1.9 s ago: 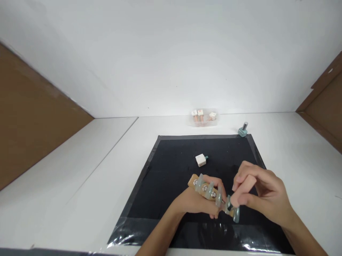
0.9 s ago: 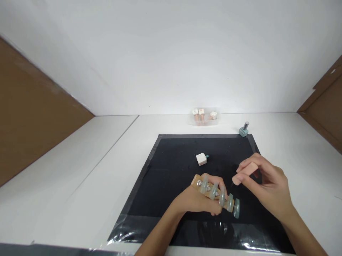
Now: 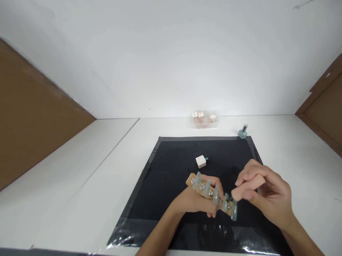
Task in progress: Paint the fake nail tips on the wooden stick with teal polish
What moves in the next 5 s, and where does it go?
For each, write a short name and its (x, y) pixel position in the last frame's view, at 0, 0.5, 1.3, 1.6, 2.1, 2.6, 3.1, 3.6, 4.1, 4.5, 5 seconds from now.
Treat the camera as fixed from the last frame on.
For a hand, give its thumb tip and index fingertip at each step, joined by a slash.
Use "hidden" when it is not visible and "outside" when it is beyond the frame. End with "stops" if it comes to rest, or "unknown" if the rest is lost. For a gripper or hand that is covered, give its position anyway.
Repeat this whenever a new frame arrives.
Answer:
wooden stick with five fake nail tips: (213, 196) (212, 197) (216, 200) (216, 201) (216, 195) (217, 186) (226, 203) (226, 205) (222, 199) (220, 198) (221, 206)
pink-handled nail polish brush: (247, 188) (254, 185) (254, 180) (255, 179) (255, 174) (257, 173) (251, 185) (247, 187) (253, 178) (252, 177) (251, 186)
left hand: (221, 214)/(220, 201) (225, 216)/(219, 201) (227, 219)/(223, 204) (227, 220)/(223, 204) (231, 208)/(222, 197) (227, 188)/(217, 187) (231, 207)/(225, 197) (233, 210)/(226, 200) (226, 204)/(222, 194) (225, 201)/(219, 195) (224, 215)/(220, 202)
right hand: (236, 191)/(239, 186) (249, 191)/(247, 182) (251, 181)/(251, 178) (250, 176)/(251, 175) (248, 170)/(251, 172) (252, 166)/(256, 168) (246, 180)/(247, 180) (240, 183)/(244, 186) (257, 170)/(246, 164) (258, 169)/(255, 175) (256, 182)/(251, 164)

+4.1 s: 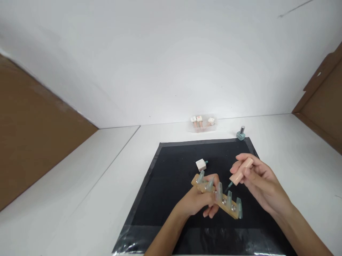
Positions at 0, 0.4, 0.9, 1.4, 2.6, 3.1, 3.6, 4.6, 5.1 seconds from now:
wooden stick with five fake nail tips: (217, 196) (214, 195) (215, 202) (216, 200) (217, 200) (215, 200) (215, 198) (213, 199) (216, 204)
pink-handled nail polish brush: (240, 173) (239, 172) (237, 180) (229, 185) (239, 181) (229, 178) (228, 182) (233, 177) (234, 182)
left hand: (221, 200)/(217, 191) (219, 197)/(214, 192) (218, 210)/(215, 199) (220, 206)/(217, 196) (220, 207)/(217, 195) (220, 204)/(215, 196) (217, 202)/(211, 194) (218, 201)/(211, 195) (222, 208)/(215, 199)
right hand: (243, 166)/(235, 161) (244, 165)/(243, 171) (241, 175)/(238, 160) (230, 177)/(228, 170) (240, 175)/(240, 165) (229, 168)/(230, 168) (226, 171)/(233, 179) (233, 175)/(239, 169) (239, 174)/(235, 167)

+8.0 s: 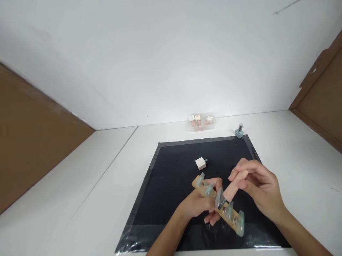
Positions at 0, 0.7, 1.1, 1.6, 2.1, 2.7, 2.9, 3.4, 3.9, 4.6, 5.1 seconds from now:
wooden stick with five fake nail tips: (219, 204) (218, 206) (219, 209) (222, 210) (222, 209) (222, 207) (223, 207) (221, 187) (218, 189) (215, 186) (224, 188)
pink-handled nail polish brush: (235, 186) (236, 186) (237, 180) (238, 183) (238, 179) (239, 178) (236, 189) (249, 163) (251, 163) (240, 158) (232, 165)
left hand: (222, 208)/(217, 198) (222, 211)/(216, 199) (223, 211)/(218, 200) (229, 215)/(221, 203) (228, 212)/(220, 202) (230, 215)/(221, 201) (230, 212)/(221, 200) (223, 189)/(219, 186) (219, 189)/(215, 188) (216, 188)/(213, 181) (226, 196)/(220, 187)
right hand: (238, 177)/(236, 171) (240, 177)/(238, 172) (239, 171)/(238, 167) (239, 174)/(238, 168) (241, 171)/(239, 166) (239, 173)/(237, 167) (236, 180)/(235, 173) (250, 154)/(252, 152) (252, 154)/(254, 153) (245, 150)/(245, 155) (234, 158)/(236, 162)

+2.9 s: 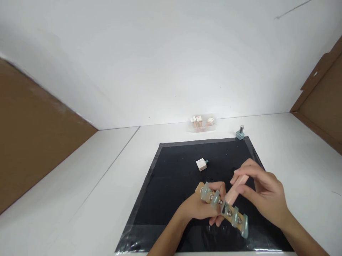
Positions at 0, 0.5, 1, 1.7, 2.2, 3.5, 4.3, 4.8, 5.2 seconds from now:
wooden stick with five fake nail tips: (223, 208) (221, 189) (219, 191) (216, 187) (224, 189) (226, 195) (228, 195) stops
pink-handled nail polish brush: (236, 191) (249, 166) (251, 166) (241, 161) (232, 167) (241, 180) (240, 181) (240, 184) (246, 171)
left hand: (230, 214)/(221, 202) (223, 191)/(220, 188) (220, 191)/(216, 190) (217, 190)/(213, 183) (226, 198)/(220, 189) (221, 188)/(217, 189) (227, 191)/(221, 190) stops
right hand: (236, 183)/(235, 176) (250, 157)/(252, 155) (252, 157)/(254, 155) (245, 153)/(246, 157) (234, 160)/(237, 164) (246, 178)/(247, 170) (240, 177)/(242, 170) (239, 179)/(238, 171) (246, 167)/(246, 160)

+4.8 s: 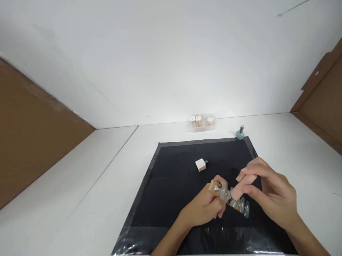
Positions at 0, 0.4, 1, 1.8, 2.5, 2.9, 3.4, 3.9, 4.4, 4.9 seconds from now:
wooden stick with five fake nail tips: (230, 198) (230, 197) (228, 199) (227, 201) (227, 200) (227, 206) (226, 207) (223, 208) stops
pink-handled nail polish brush: (243, 187) (248, 173) (248, 179) (243, 183) (247, 178) (241, 187) (245, 183) (249, 176) (246, 175) (243, 177)
left hand: (230, 197)/(224, 195) (229, 195)/(223, 193) (224, 194)/(220, 193) (221, 194)/(218, 196) (221, 192)/(218, 192) (221, 188)/(218, 191) (220, 189)/(218, 191) (216, 189)/(216, 191) (216, 189)/(215, 192) (218, 192)/(216, 193)
right hand: (241, 180)/(241, 173) (248, 169)/(248, 161) (247, 174)/(248, 166) (245, 175)/(246, 168) (247, 174)/(248, 167) (246, 183)/(246, 174) (248, 181)/(250, 173) (253, 176)/(256, 170) (248, 174)/(252, 169) (249, 174)/(250, 170)

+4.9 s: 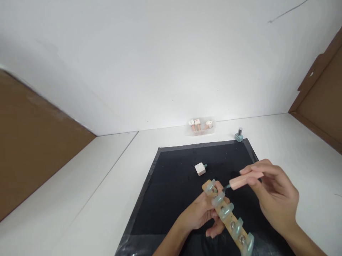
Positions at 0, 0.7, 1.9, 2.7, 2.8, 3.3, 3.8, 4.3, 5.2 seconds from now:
wooden stick with five fake nail tips: (227, 215) (227, 213) (214, 180) (220, 203) (218, 204) (221, 213) (221, 213) (220, 208) (221, 208)
pink-handled nail polish brush: (245, 181) (244, 185) (257, 202) (256, 183) (255, 185) (252, 177) (254, 171) (243, 176) (239, 183)
left hand: (220, 197)/(218, 198) (219, 193)/(218, 196) (196, 178)/(196, 173) (192, 185)/(202, 183) (192, 181)/(203, 184) (208, 178)/(210, 187) (211, 180)/(212, 189) (211, 184)/(213, 191) (216, 188)/(216, 194)
right hand: (250, 177)/(251, 173) (244, 182)/(247, 179) (232, 176)/(238, 190) (241, 161)/(240, 171) (240, 161)/(240, 172) (249, 156)/(241, 162) (258, 167)/(254, 158) (247, 177)/(243, 171) (241, 179)/(237, 172)

